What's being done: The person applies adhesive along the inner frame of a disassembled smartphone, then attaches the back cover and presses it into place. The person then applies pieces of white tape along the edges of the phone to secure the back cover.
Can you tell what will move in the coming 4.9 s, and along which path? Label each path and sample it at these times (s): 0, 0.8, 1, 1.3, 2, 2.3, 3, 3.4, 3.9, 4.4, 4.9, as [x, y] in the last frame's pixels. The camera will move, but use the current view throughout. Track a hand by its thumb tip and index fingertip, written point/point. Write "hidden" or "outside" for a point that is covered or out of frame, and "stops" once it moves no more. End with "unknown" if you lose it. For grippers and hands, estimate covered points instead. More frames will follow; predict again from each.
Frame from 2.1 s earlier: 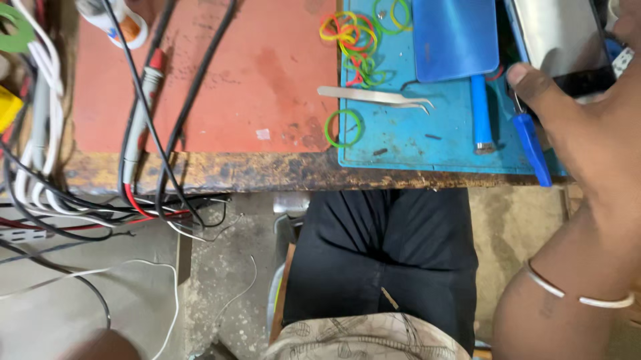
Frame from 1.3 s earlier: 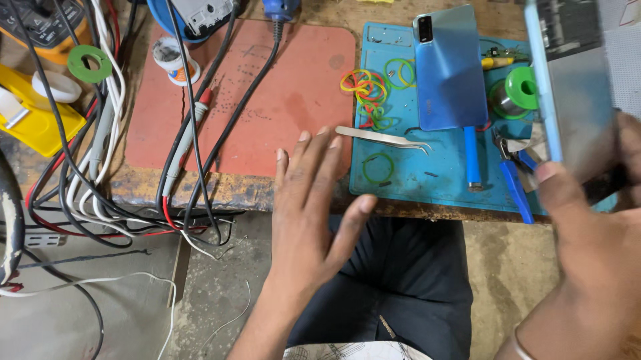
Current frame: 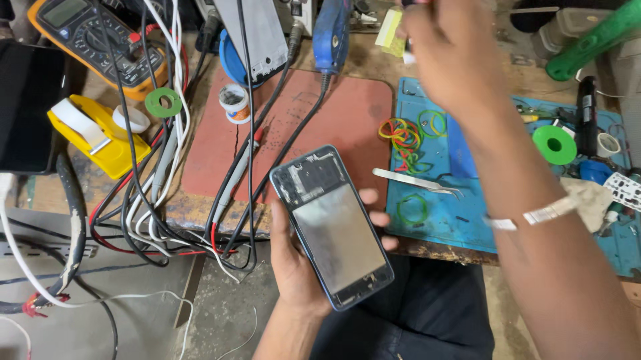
smartphone body with exposed internals: [332, 227] [349, 257] [351, 259] [352, 259] [354, 262] [354, 263] [353, 261] [352, 260] [352, 257] stops
black and yellow adhesive tube: [411, 30] [450, 230] [423, 207] [416, 210] [412, 200] [416, 201] [439, 195] [441, 209] [447, 233] [452, 260] [463, 300]
left hand: [268, 203]/[350, 180] [290, 227]/[374, 213] [293, 228]/[379, 218] [297, 231]/[377, 225] [297, 230]/[374, 212] [298, 232]/[377, 216] [299, 233]/[370, 208] [296, 231]/[371, 214] [296, 227]/[369, 209] [297, 224]/[364, 202] [299, 222]/[364, 200]
right hand: [430, 20]/[427, 18] [500, 245]/[466, 213] [475, 213]/[425, 197] [452, 205]/[420, 199] [436, 182]/[416, 197] [441, 184]/[425, 194] [464, 178]/[456, 187] [469, 194]/[462, 200] [476, 221]/[475, 223] [477, 244]/[491, 246] [480, 291]/[499, 288]

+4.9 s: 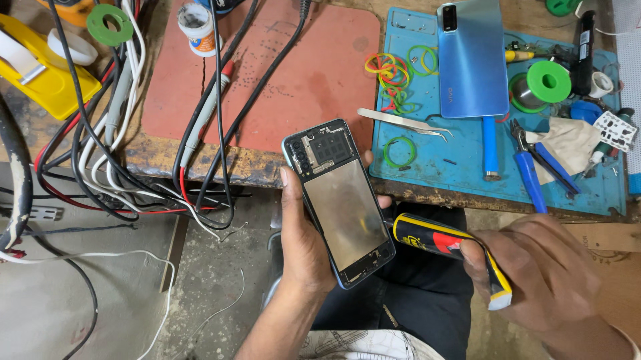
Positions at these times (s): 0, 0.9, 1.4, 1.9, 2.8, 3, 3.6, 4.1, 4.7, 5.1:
smartphone body with exposed internals: [339, 203] [340, 202] [339, 204] [349, 206] [355, 207] [355, 207] [354, 207] [353, 208] [349, 202] [344, 202]
black and yellow adhesive tube: [449, 245] [458, 293] [477, 256] [417, 168] [413, 160] [412, 160] [402, 159] [397, 161] [393, 172] [388, 179]
left hand: [279, 172]/[349, 149] [278, 175]/[353, 149] [274, 180]/[351, 151] [284, 186]/[368, 167] [290, 186]/[374, 171] [291, 185]/[376, 172] [283, 186]/[376, 168] [278, 186]/[381, 169] [254, 170]/[368, 162] [249, 157]/[371, 156]
right hand: [466, 235]/[485, 231] [463, 280]/[486, 278] [503, 265]/[481, 233] [443, 154]/[414, 161] [442, 143]/[413, 158] [438, 140]/[410, 156] [423, 139]/[404, 157] [416, 142]/[395, 169] [414, 157]/[418, 154] [408, 161]/[417, 158]

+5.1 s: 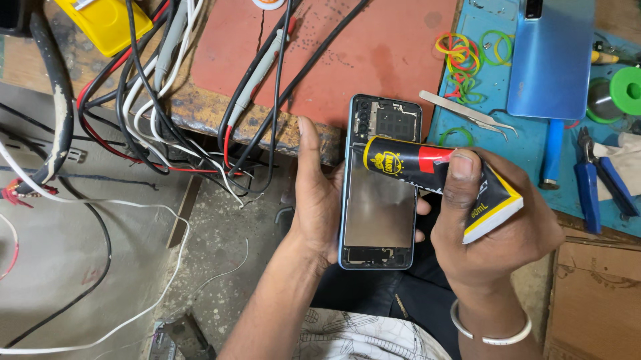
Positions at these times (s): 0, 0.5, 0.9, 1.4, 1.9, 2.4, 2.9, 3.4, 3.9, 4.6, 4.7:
smartphone body with exposed internals: [381, 188] [384, 186] [384, 187] [389, 168] [390, 173] [390, 172] [387, 173] [382, 172] [379, 171] [378, 175] [378, 177]
black and yellow adhesive tube: [436, 172] [464, 160] [463, 193] [470, 217] [472, 245] [471, 285] [482, 298] [504, 291] [527, 291] [529, 264] [530, 256]
left hand: [292, 128]/[416, 146] [299, 125]/[415, 130] [300, 123]/[414, 126] [299, 122]/[420, 132] [296, 124]/[419, 122] [297, 125]/[418, 120] [295, 124]/[416, 120] [288, 123]/[412, 121] [286, 121]/[410, 118] [285, 124]/[407, 122] [284, 123]/[409, 124]
right hand: [464, 157]/[469, 155] [497, 176]/[489, 153] [569, 238]/[502, 193] [570, 240]/[507, 225] [567, 266]/[514, 260] [609, 343]/[518, 309] [599, 343]/[527, 324] [578, 309]/[554, 312] [605, 310]/[586, 311] [605, 268]/[586, 274] [617, 263]/[582, 266]

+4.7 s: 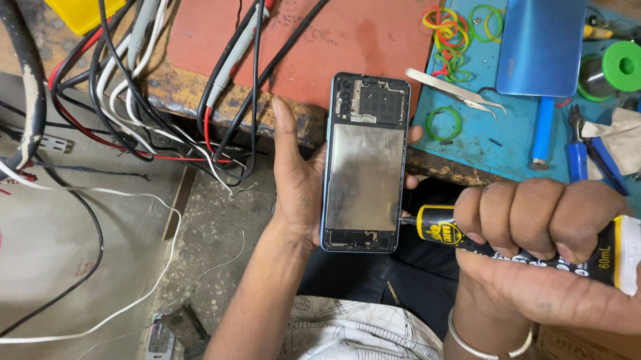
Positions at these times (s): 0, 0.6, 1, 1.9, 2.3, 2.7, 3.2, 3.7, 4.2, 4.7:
smartphone body with exposed internals: [366, 164] [361, 173] [360, 175] [360, 177] [364, 175] [368, 178] [369, 179] [365, 175] [368, 178] [377, 184]
black and yellow adhesive tube: [519, 242] [510, 172] [598, 129] [452, 177] [459, 185] [486, 171] [488, 166] [532, 201] [497, 196] [450, 179]
left hand: [268, 109]/[398, 109] [268, 113]/[396, 115] [264, 114]/[394, 110] [264, 143]/[381, 129] [263, 145]/[371, 126] [274, 152]/[387, 143] [278, 156]/[386, 142] [268, 144]/[385, 127] [272, 152]/[392, 142] [290, 162]/[385, 147]
right hand: [607, 247]/[572, 252] [639, 169]/[553, 173] outside [476, 206]/[486, 181] [434, 204]/[486, 188] [502, 170]/[504, 153] [501, 158]/[509, 151] [579, 198]/[544, 186] [502, 187]/[497, 163] [441, 161]/[443, 145]

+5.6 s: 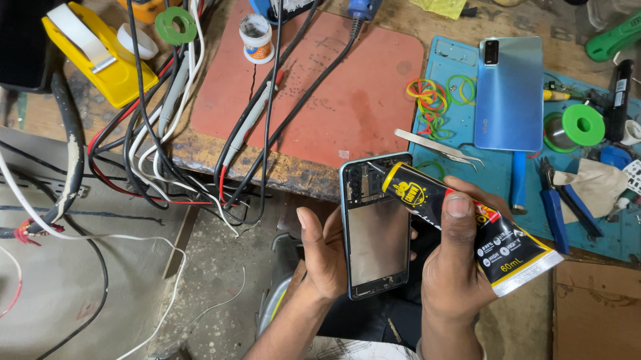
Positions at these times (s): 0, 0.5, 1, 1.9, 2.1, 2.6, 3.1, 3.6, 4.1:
smartphone body with exposed internals: [377, 228] [372, 226] [372, 226] [366, 221] [364, 208] [350, 156] [357, 170] [354, 166] [350, 162]
black and yellow adhesive tube: [467, 223] [492, 220] [483, 222] [513, 259] [509, 257] [491, 283] [474, 278] [458, 269] [418, 291]
left hand: [289, 213]/[392, 197] [285, 214]/[386, 198] [285, 212]/[386, 198] [272, 200]/[386, 184] [263, 183]/[384, 159] [240, 149]/[361, 95] [249, 167]/[375, 124] [250, 163]/[376, 125] [247, 167]/[371, 127]
right hand: [458, 200]/[462, 195] [489, 198]/[486, 196] [480, 198]/[477, 195] [521, 240]/[527, 225] [557, 250]/[536, 248] [497, 279]/[477, 257] [475, 272]/[462, 257] [458, 280]/[465, 252] [414, 308]/[428, 293]

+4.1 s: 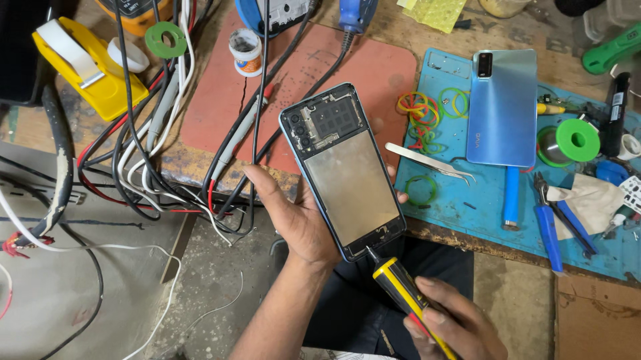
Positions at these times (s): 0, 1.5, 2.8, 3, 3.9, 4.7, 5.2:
black and yellow adhesive tube: [413, 303] outside [373, 42] stops
blue phone back cover: [502, 108] [502, 108] [506, 159] [470, 255] [431, 239] [350, 169] [351, 171]
left hand: [239, 178]/[365, 137] [242, 168]/[353, 126] [245, 168]/[354, 125] [245, 170]/[350, 114] [268, 160]/[373, 128] [292, 162]/[355, 144] [292, 161]/[362, 138]
right hand: [408, 320]/[423, 307] outside [486, 221]/[519, 163] [452, 295]/[465, 241] [408, 268]/[432, 212] [337, 228]/[352, 176] [339, 230]/[350, 179]

